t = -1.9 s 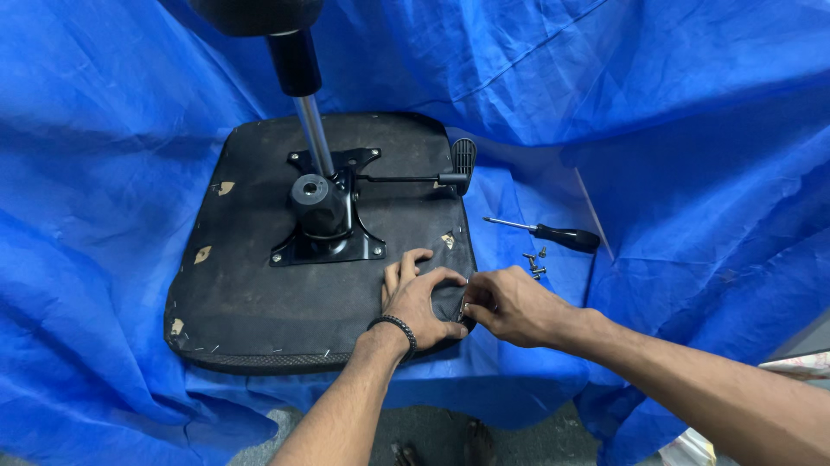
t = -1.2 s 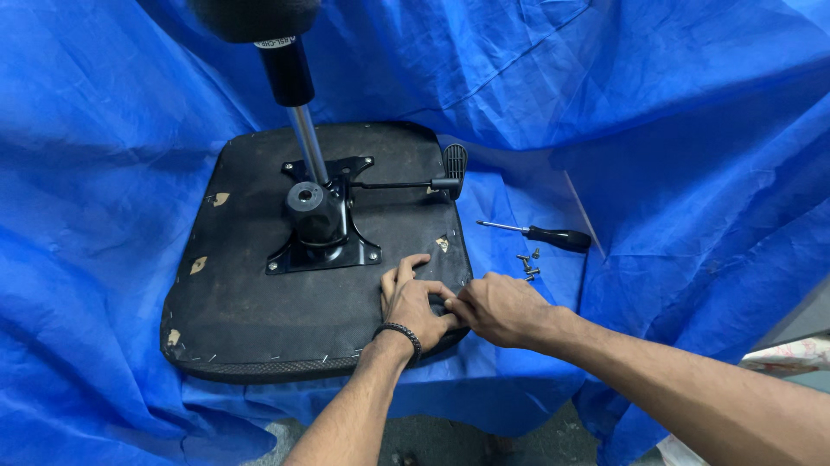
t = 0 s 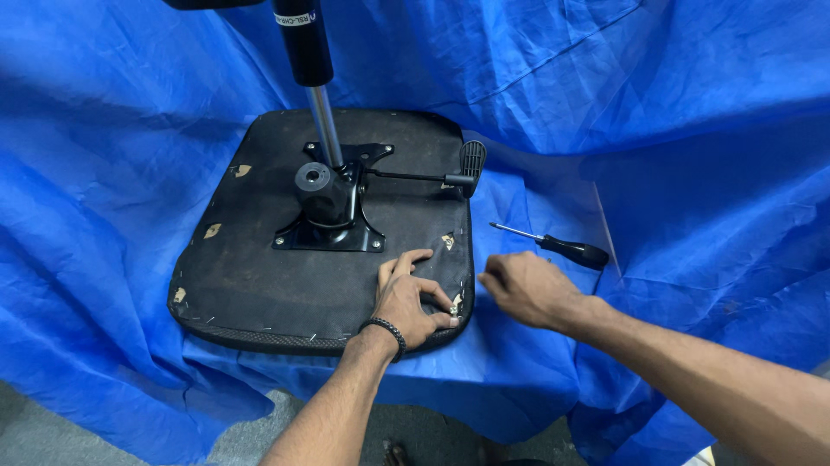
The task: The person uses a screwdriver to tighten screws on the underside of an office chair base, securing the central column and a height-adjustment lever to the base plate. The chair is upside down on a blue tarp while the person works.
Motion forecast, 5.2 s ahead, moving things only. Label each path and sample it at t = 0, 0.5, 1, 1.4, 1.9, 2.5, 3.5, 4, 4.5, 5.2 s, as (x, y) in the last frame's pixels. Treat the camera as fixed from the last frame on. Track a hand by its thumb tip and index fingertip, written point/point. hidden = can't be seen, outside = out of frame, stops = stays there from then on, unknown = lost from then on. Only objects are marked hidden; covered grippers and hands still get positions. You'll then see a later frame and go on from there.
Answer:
black-handled screwdriver: (551, 243) (551, 245) (526, 230) (508, 246) (513, 282) (517, 285) (514, 277) (495, 262) (490, 267) (474, 274)
small metal screw: (454, 312) (454, 310) (453, 308) (456, 308) (454, 311) (456, 314) (457, 311) (461, 309) (459, 311) (436, 323)
left hand: (454, 328)/(448, 312) (463, 335)/(454, 309) (462, 324)/(452, 305) (459, 329)/(454, 304) (458, 331)/(447, 307) (458, 328)/(452, 310) (459, 330)/(454, 308) (459, 318)/(458, 304) (459, 315)/(459, 303) (449, 298)/(460, 293)
right hand: (487, 280)/(495, 282) (586, 271)/(586, 246) (537, 238)/(558, 242) (516, 252)/(528, 234) (523, 288)/(531, 258) (524, 290)/(529, 257) (523, 281)/(526, 248) (475, 262)/(517, 238) (486, 256)/(492, 215) (449, 243)/(486, 255)

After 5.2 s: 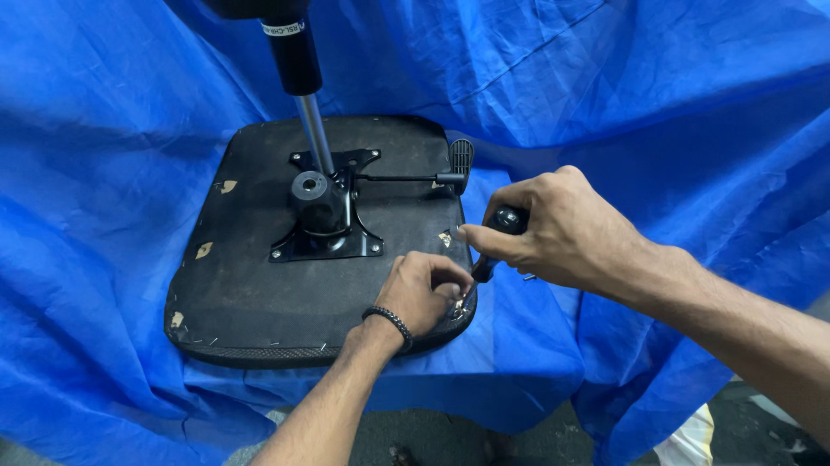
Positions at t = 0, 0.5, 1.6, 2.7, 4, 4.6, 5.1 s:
black-handled screwdriver: (489, 260) (491, 248) (506, 248) (495, 248) (498, 249) (505, 251) (499, 258)
left hand: (458, 291)/(467, 286) (505, 274)/(498, 261) (522, 267)/(498, 243) (519, 267)/(490, 244) (507, 277)/(501, 229) (516, 273)/(496, 228) (507, 284)/(500, 247)
right hand: (462, 233)/(497, 241) (473, 235)/(475, 198) (512, 246)/(501, 209) (518, 237)/(493, 207) (517, 246)/(505, 207) (508, 244)/(509, 209) (517, 263)/(495, 224)

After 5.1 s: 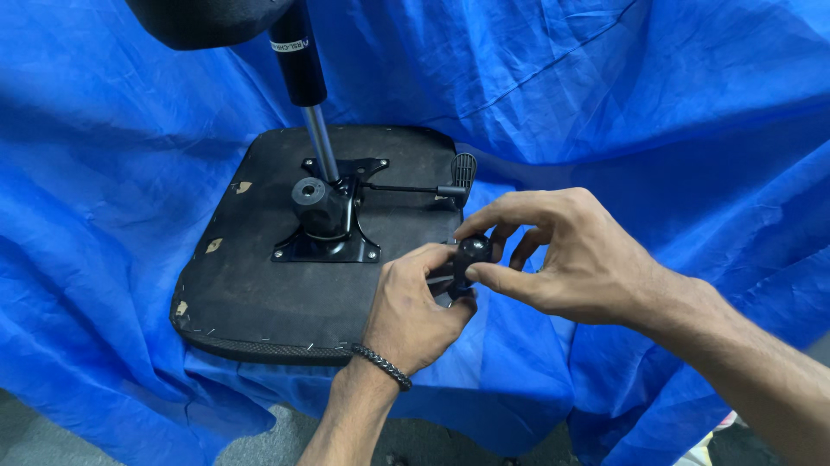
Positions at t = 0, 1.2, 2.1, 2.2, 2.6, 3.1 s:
left hand: (475, 296)/(472, 259) (493, 294)/(466, 259) (476, 286)/(471, 251) (490, 283)/(469, 249) (479, 288)/(452, 253) (488, 287)/(457, 243)
right hand: (476, 277)/(460, 237) (472, 276)/(480, 236) (472, 274)/(461, 231) (465, 276)/(465, 226) (472, 273)/(472, 235) (475, 272)/(479, 235)

